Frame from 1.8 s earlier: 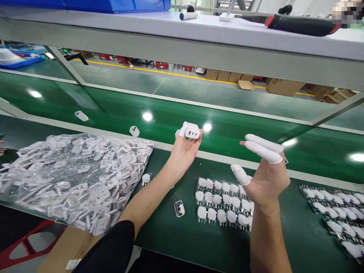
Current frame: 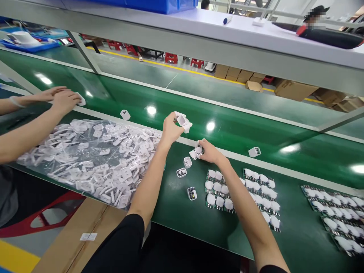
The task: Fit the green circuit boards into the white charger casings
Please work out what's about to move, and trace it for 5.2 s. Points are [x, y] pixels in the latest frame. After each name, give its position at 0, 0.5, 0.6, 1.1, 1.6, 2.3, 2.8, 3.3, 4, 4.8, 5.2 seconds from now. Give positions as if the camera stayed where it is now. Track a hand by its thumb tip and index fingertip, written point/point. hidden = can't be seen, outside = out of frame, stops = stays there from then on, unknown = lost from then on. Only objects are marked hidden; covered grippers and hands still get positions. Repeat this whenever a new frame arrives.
white charger casing: [182, 121] [190, 122] [192, 122] [211, 137] [213, 132] [223, 137] [221, 135] [240, 145] [235, 153] stops
green circuit board: [198, 150] [202, 154] [206, 154] [231, 144] [260, 137] [270, 143] [260, 143] [280, 149] [264, 157] [259, 158] [255, 157]
left hand: [190, 125]/[184, 119] [204, 126]/[197, 122] [206, 127]/[199, 122] [219, 149]/[209, 134] [223, 141]/[208, 127] [218, 129]/[226, 133] [212, 129]/[221, 131] [242, 155]/[236, 138] [235, 162]/[246, 149] stops
right hand: [195, 154]/[196, 149] [197, 156]/[199, 152] [200, 157]/[202, 151] [236, 138]/[224, 137] [252, 141]/[252, 132] [261, 150]/[268, 135] [251, 150]/[260, 135] [262, 160]/[277, 141] [241, 177]/[267, 156] [237, 172]/[260, 155] [233, 167]/[248, 147]

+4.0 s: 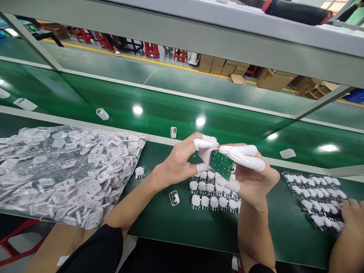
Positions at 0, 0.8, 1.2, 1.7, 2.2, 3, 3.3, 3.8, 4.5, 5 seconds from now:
white charger casing: [206, 155] [206, 156] [209, 156] [223, 157] [223, 156] [219, 159] [220, 159] [218, 159] [171, 124] [161, 127]
green circuit board: [222, 164] [219, 164] [217, 160] [215, 152] [217, 149] [214, 151] [214, 151] hidden hidden hidden
left hand: [210, 163]/[219, 147] [208, 163]/[220, 149] [211, 163]/[219, 148] [217, 168]/[216, 152] [213, 165]/[213, 141] [213, 174]/[208, 144] [213, 175]/[211, 145] [211, 163]/[210, 144] [179, 121]/[171, 119] [177, 122]/[171, 115]
right hand: [213, 181]/[236, 157] [210, 174]/[228, 156] [207, 169]/[218, 147] [211, 163]/[218, 140] [212, 157]/[217, 142] [213, 157]/[217, 156] [213, 157]/[219, 156] [209, 158]/[216, 150] [203, 155]/[200, 148] [186, 157]/[179, 156]

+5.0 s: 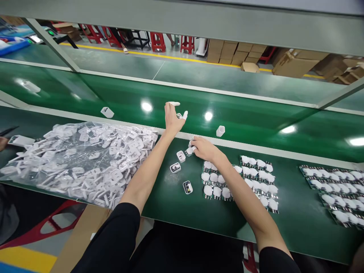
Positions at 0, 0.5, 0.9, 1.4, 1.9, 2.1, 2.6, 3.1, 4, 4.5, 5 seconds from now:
white charger casing: [221, 131] [218, 129] [219, 128] [242, 144] [236, 143] [240, 150] [232, 157] [232, 156] [232, 150] [254, 134] [203, 118]
green circuit board: [189, 151] [195, 152] [195, 150] [260, 153] [268, 150] [278, 156] [248, 159] [247, 159] [232, 148] hidden hidden
left hand: [187, 115]/[182, 108] [210, 133]/[211, 123] [214, 133]/[215, 126] [228, 152]/[224, 131] [239, 158]/[233, 133] [232, 158]/[247, 144] [233, 160]/[241, 154] [234, 160]/[239, 154] [237, 164]/[237, 146] [230, 130]/[227, 124] [190, 109]/[193, 112]
right hand: [197, 149]/[190, 148] [195, 153]/[199, 146] [191, 151]/[193, 147] [255, 160]/[244, 137] [250, 159]/[266, 136] [258, 167]/[276, 141] [238, 177]/[259, 149] [236, 176]/[258, 150] [225, 164]/[238, 141] [240, 157]/[258, 120] [260, 152]/[268, 122]

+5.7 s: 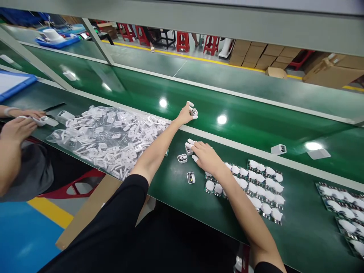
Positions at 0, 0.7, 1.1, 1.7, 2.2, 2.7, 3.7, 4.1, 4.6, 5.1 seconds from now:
white charger casing: [194, 113] [191, 102] [191, 102] [191, 102] [191, 102] [191, 102] [191, 102] hidden hidden hidden
white charger casing: [189, 148] [226, 134] [227, 133] [217, 116] [226, 127] [229, 131] [139, 88] [153, 93] [175, 100] [224, 128]
white charger casing: [318, 153] [318, 153] [318, 153] [283, 142] [239, 155] stops
green circuit board: [253, 164] [253, 164] [253, 164] [253, 164] [253, 164] [253, 164] [253, 164] [254, 161] [262, 164] [291, 156]
left hand: [197, 118]/[193, 108] [214, 113]/[209, 108] [225, 141]/[226, 130] [221, 125]/[219, 112] [226, 138]/[227, 126] [230, 141]/[230, 129] [146, 108]/[138, 84] [160, 108]/[150, 87] [187, 117]/[176, 97] [224, 149]/[224, 122]
right hand: [199, 156]/[188, 150] [219, 136]/[228, 134] [226, 126]/[235, 137] [279, 141]/[286, 137] [237, 157]/[240, 153] [248, 165]/[254, 163] [250, 163]/[254, 163] [247, 161]/[253, 158] [253, 165]/[256, 157] [269, 162]/[296, 147]

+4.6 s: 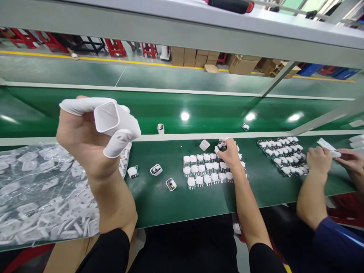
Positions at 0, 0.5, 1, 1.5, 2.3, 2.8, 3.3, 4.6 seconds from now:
white charger casing: [110, 118] [180, 128] [186, 135] [185, 135] [184, 136] [185, 137] [185, 135] [159, 116]
green circuit board: [222, 145] [230, 133] [207, 139] [198, 139] [196, 140] [196, 139] [194, 139] hidden
left hand: [127, 133]/[112, 114] [186, 147]/[177, 123] [198, 152]/[197, 133] [195, 149]/[200, 132] [195, 150]/[196, 136] [194, 149]/[196, 138] [198, 151]/[199, 135] [166, 113]/[158, 115]
right hand: [218, 148]/[218, 141] [224, 142]/[235, 125] [206, 156]/[220, 129] [200, 159]/[211, 133] [198, 160]/[209, 135] [200, 155]/[207, 132] [196, 155]/[199, 130] [213, 134]/[220, 110]

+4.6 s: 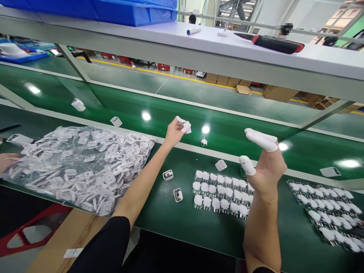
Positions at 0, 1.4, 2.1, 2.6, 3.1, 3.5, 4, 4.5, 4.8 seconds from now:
white charger casing: [221, 165] [221, 165] [223, 165] [222, 169] [212, 161] stops
green circuit board: [204, 142] [234, 137] [313, 141] [307, 172] [228, 169] [225, 169] [224, 171] [221, 166] [216, 158]
left hand: [191, 124]/[183, 125] [223, 133]/[223, 135] [215, 165]/[220, 163] [229, 172]/[208, 170] [220, 162]/[219, 152] [221, 165]/[220, 152] [225, 170]/[222, 151] [220, 165]/[222, 152] [232, 183]/[215, 159]
right hand: [235, 157]/[249, 135] [229, 138]/[232, 128] [280, 141]/[303, 131] [255, 179]/[286, 153] [218, 181]/[232, 161] [216, 186]/[236, 164] [217, 181]/[234, 164] [211, 179]/[226, 155] [213, 180]/[222, 151]

